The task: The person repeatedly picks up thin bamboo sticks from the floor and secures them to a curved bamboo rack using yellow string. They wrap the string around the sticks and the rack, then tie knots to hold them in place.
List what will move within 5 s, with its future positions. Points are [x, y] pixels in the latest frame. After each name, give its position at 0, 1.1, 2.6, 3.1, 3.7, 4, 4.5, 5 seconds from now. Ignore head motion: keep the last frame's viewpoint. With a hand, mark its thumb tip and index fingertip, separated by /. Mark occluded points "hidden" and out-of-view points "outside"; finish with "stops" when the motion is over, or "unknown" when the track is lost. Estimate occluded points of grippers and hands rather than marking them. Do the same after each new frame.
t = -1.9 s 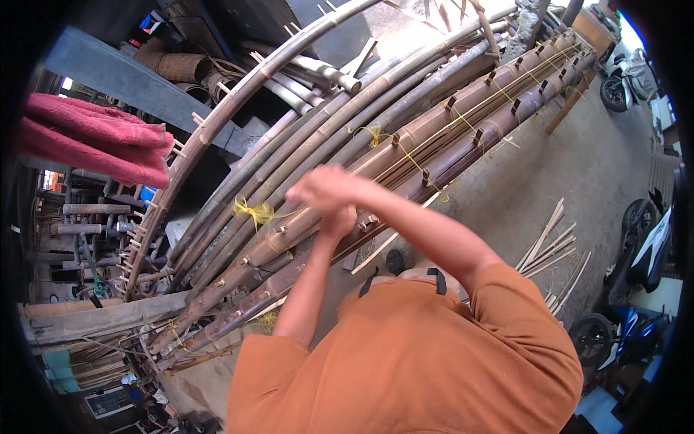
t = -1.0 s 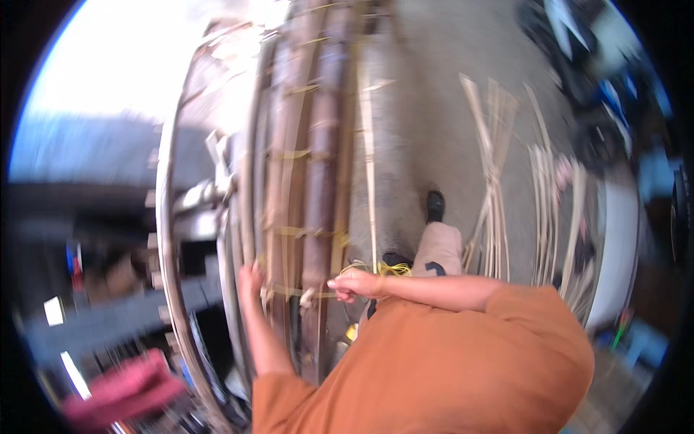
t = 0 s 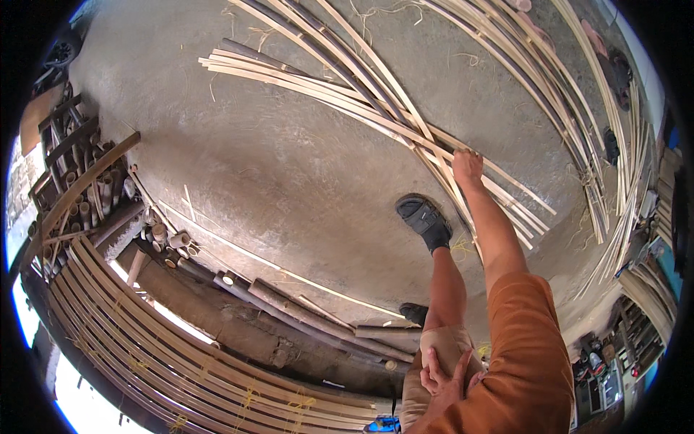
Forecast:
thin bamboo strip: [401, 122] hidden [89, 399] hidden [86, 399] [96, 389] [91, 389] [89, 392]
yellow string: hidden hidden [58, 342] [58, 342] [58, 342] [65, 331] [59, 336] [67, 364]
right hand: [456, 160]/[460, 154] outside [42, 337]/[47, 338] unknown

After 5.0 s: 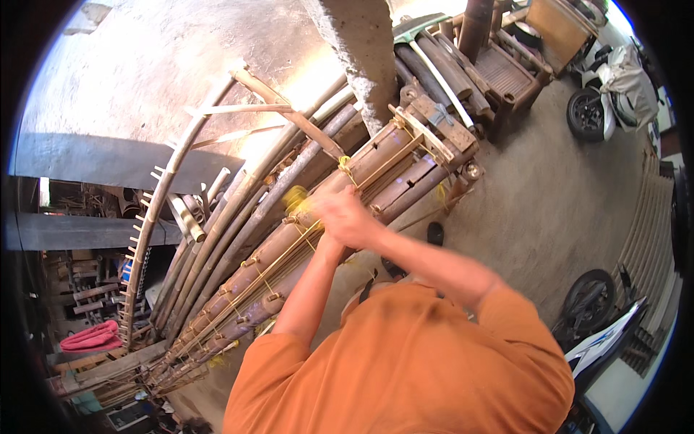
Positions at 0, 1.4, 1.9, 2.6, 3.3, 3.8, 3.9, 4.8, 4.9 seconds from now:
thin bamboo strip: [295, 244] [334, 211] [348, 203] [291, 244] [267, 267] [293, 242] [293, 242] [238, 288] [234, 293]
yellow string: [414, 139] [338, 155] [424, 169] [422, 137] stops
yellow string: [331, 187] [365, 187] stops
yellow string: [306, 239] [306, 239] [306, 239] [306, 239] [295, 243] [318, 234] [325, 232] [272, 287] [270, 279]
left hand: [364, 194]/[360, 190] [413, 154]/[406, 147] [411, 134]/[411, 140] [291, 209]/[286, 205] [307, 228]/[310, 227] [286, 189]/[285, 188] [284, 193]/[283, 191] [267, 261]/[272, 261] [258, 257]/[265, 258]
right hand: [338, 208]/[339, 209] [386, 139]/[382, 140] [440, 206]/[450, 210] [388, 246]/[367, 263] [281, 229]/[289, 242] [405, 247]/[386, 246] [437, 257]/[419, 246] [268, 322]/[280, 321] [276, 318]/[290, 320]

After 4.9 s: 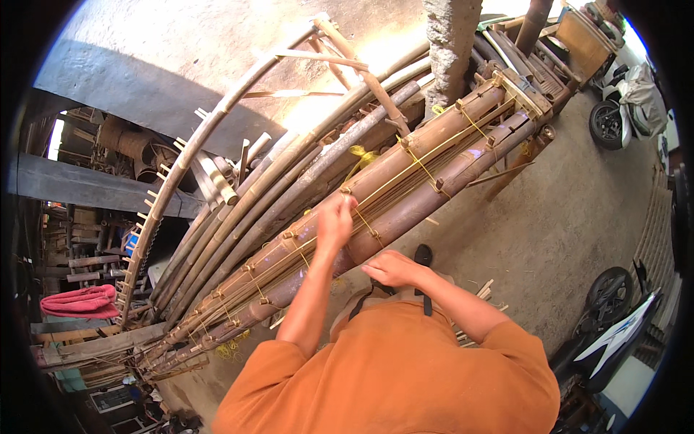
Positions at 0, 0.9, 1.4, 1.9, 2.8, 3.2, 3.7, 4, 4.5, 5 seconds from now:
thin bamboo strip: [304, 245] [276, 261] [305, 241] [305, 241] [305, 241] [305, 241] [301, 241] [311, 242] [320, 240] [294, 257]
yellow string: [301, 255] [258, 258] [304, 257] [305, 251] stops
yellow string: hidden [229, 311] [229, 311] [229, 311] [229, 311] [229, 311] [227, 303] [200, 275] [226, 303] [222, 312]
left hand: [347, 195]/[351, 200] [306, 244]/[304, 238] [286, 220]/[294, 222] [252, 241]/[250, 234] [243, 249]/[252, 248] [234, 244]/[238, 237] [240, 298]/[240, 288] [234, 299]/[241, 296] [235, 300]/[241, 296] [213, 271]/[220, 270]
right hand: [365, 272]/[379, 276] [265, 241]/[282, 237] [305, 296]/[319, 301] [297, 309]/[289, 311] [265, 323]/[278, 327] [293, 314]/[281, 319] [191, 306]/[196, 305] [170, 284]/[172, 285] [200, 286]/[211, 283] [230, 338]/[242, 341]

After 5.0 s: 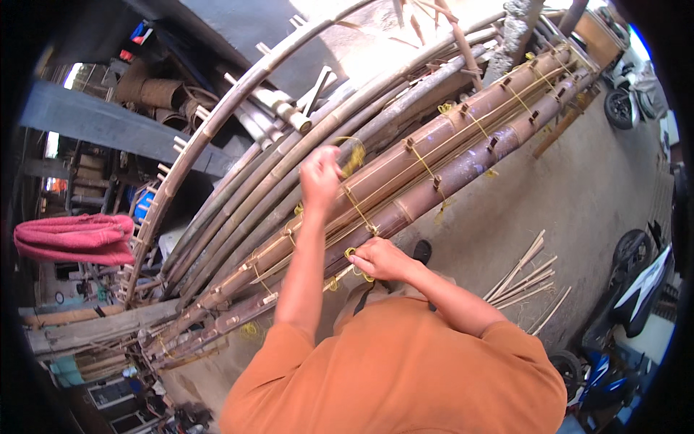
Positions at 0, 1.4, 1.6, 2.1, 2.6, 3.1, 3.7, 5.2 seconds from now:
thin bamboo strip: [382, 188] [382, 188] [382, 188] [382, 188] [376, 193] [366, 200] hidden hidden
yellow string: [358, 208] [347, 220] [347, 220] [347, 220] [347, 220] [347, 220] hidden hidden
yellow string: [293, 239] [301, 263] [301, 253] [312, 247] [312, 247] [312, 247] [312, 247] hidden
yellow string: hidden [256, 280] [260, 283] [268, 287] [176, 265] [264, 290] [265, 280] hidden
left hand: [335, 158]/[341, 160] [290, 246]/[296, 247] [275, 189]/[279, 190] [263, 279]/[263, 273] [277, 275]/[277, 270] [263, 273]/[268, 272] [268, 223]/[261, 215] [450, 335]/[444, 330]
right hand: [353, 260]/[368, 263] [299, 311]/[312, 312] [308, 305]/[320, 302] [292, 297]/[283, 301] [187, 280]/[200, 284] [265, 325]/[280, 326] [300, 324]/[301, 317] [522, 325]/[517, 324]

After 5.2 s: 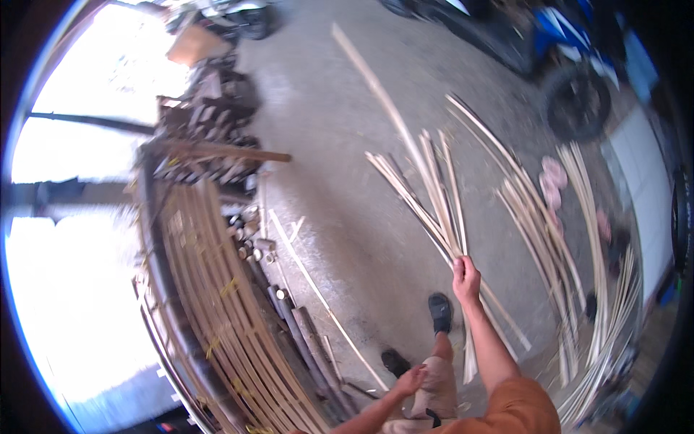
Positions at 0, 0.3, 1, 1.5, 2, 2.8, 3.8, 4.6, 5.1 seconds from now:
thin bamboo strip: [434, 201] [283, 227] [186, 360] [161, 319] [154, 276] [153, 264] [151, 264] [143, 241] [143, 228]
yellow string: hidden hidden hidden hidden hidden [144, 173] [144, 173] [139, 180] [120, 203]
yellow string: hidden hidden [182, 224] [182, 224] [182, 224] [172, 247] [143, 235] [135, 211] [135, 211]
left hand: [426, 369]/[425, 365] [348, 355]/[326, 337] outside [150, 318]/[153, 318] [147, 230]/[147, 230] [150, 215]/[151, 217] [145, 214]/[147, 216] [143, 184]/[143, 190] [146, 174]/[148, 179]
right hand: [458, 260]/[458, 264] [317, 230]/[309, 236] [196, 373]/[205, 374] [243, 230]/[247, 235] [197, 157]/[199, 162] [128, 229]/[135, 222] [116, 221]/[124, 221] [162, 151]/[165, 157] [121, 201]/[130, 198]

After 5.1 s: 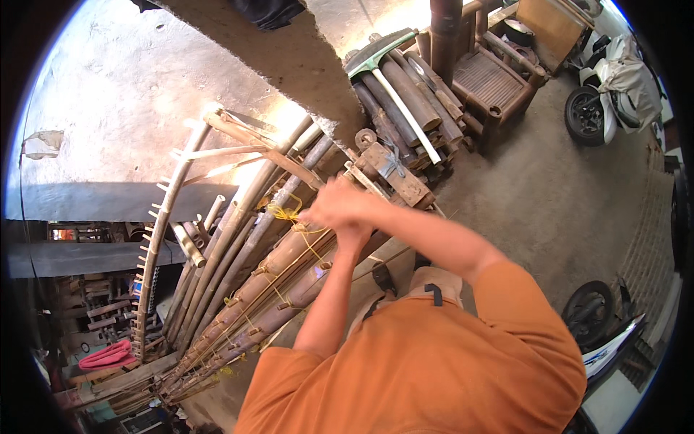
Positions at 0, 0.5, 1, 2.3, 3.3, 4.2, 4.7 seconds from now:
thin bamboo strip: [298, 258] [304, 253] [292, 231] [292, 231] [227, 330] [215, 342] [213, 344]
yellow string: [304, 217] [365, 218] [350, 192] [338, 211] [338, 211] hidden hidden
yellow string: [276, 291] [276, 291] hidden [274, 291] [250, 332] [246, 319] [246, 319]
yellow string: hidden hidden hidden hidden [220, 347] [223, 348] [207, 359]
left hand: [368, 207]/[362, 202] [360, 196]/[361, 195] [305, 179]/[301, 174] [246, 239]/[247, 234] [250, 306]/[254, 304] [237, 326]/[236, 321] [231, 326]/[235, 323]
right hand: [306, 210]/[320, 205] [390, 260]/[404, 262] [420, 250]/[408, 254] [296, 320]/[297, 322] [242, 348]/[248, 342] [234, 342]/[232, 345] [207, 359]/[220, 360]

